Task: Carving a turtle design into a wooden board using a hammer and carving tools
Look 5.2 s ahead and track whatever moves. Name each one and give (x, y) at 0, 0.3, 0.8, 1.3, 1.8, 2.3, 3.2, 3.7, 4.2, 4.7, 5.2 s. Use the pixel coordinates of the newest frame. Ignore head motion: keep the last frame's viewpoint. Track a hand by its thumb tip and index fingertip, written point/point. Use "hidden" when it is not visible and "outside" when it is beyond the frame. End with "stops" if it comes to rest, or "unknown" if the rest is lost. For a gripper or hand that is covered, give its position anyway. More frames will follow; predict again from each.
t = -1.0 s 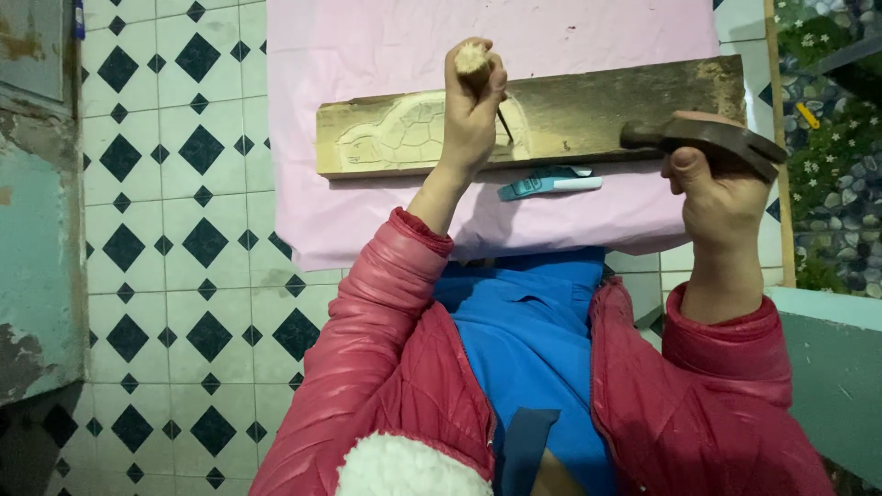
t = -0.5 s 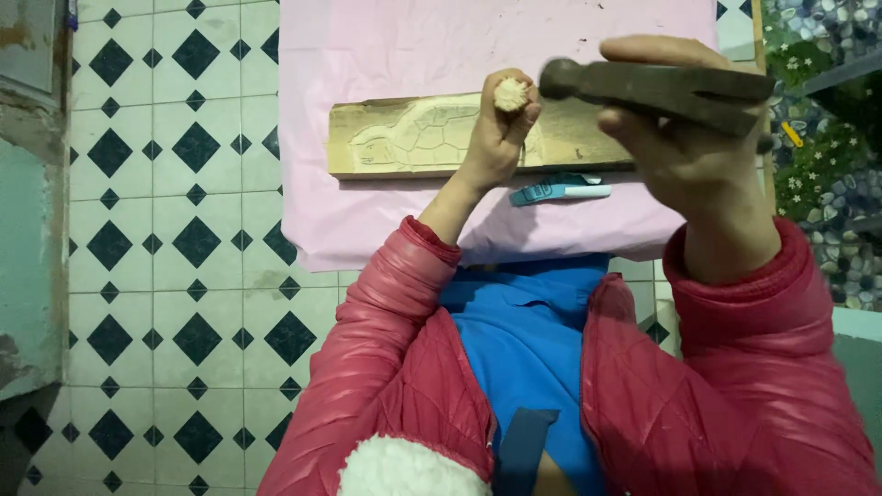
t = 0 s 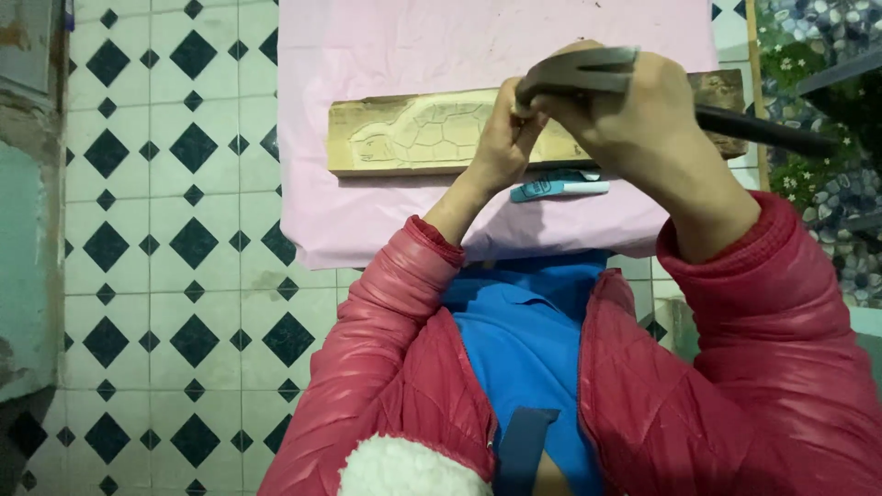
wooden-handled chisel: (521, 110) (522, 110) (528, 124) (524, 123) (406, 142) (297, 259) (288, 253) (260, 214) (352, 90) (427, 32) (441, 59)
claw hammer with dark handle: (641, 96) (652, 102) (659, 115) (643, 136) (699, 136) (745, 252) (706, 214) (741, 220) (665, 221) (613, 230) (606, 236)
left hand: (543, 112)/(537, 87) (548, 116)/(541, 96) (550, 124)/(546, 95) (541, 131)/(541, 111) (436, 146)/(413, 116) (312, 236)/(297, 225) (304, 221)/(302, 218) (285, 206)/(265, 189) (377, 102)/(366, 65) (432, 40)/(439, 13) (453, 72)/(460, 31)
right hand: (532, 92)/(531, 71) (555, 108)/(564, 72) (564, 116)/(580, 67) (540, 140)/(542, 102) (661, 139)/(662, 140) (736, 210)/(742, 220) (707, 186)/(713, 174) (735, 179)/(742, 189) (652, 190)/(652, 206) (610, 194)/(606, 208) (600, 193)/(594, 215)

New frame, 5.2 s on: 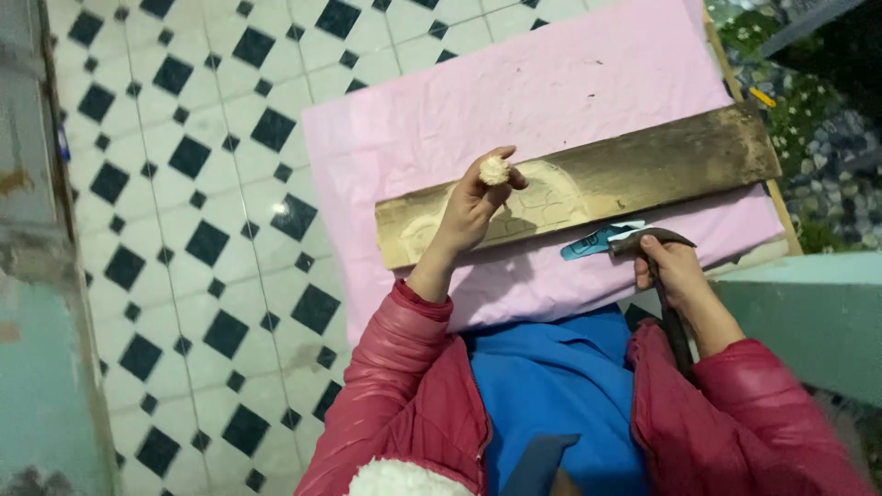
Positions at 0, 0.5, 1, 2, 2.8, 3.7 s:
wooden-handled chisel: (496, 176) (490, 197) (505, 211) (524, 199) (492, 198) (458, 293)
claw hammer with dark handle: (659, 276) (698, 273) (696, 215) (654, 180) (660, 173) (590, 269)
left hand: (511, 186)/(510, 149) (511, 200)/(504, 187) (524, 210)/(516, 198) (541, 199)/(533, 176) (518, 202)/(501, 185) (484, 310)/(480, 298)
right hand: (643, 236)/(640, 256) (671, 262)/(661, 254) (669, 219)/(675, 215) (558, 212)/(558, 166) (582, 198)/(572, 148) (559, 289)/(550, 279)

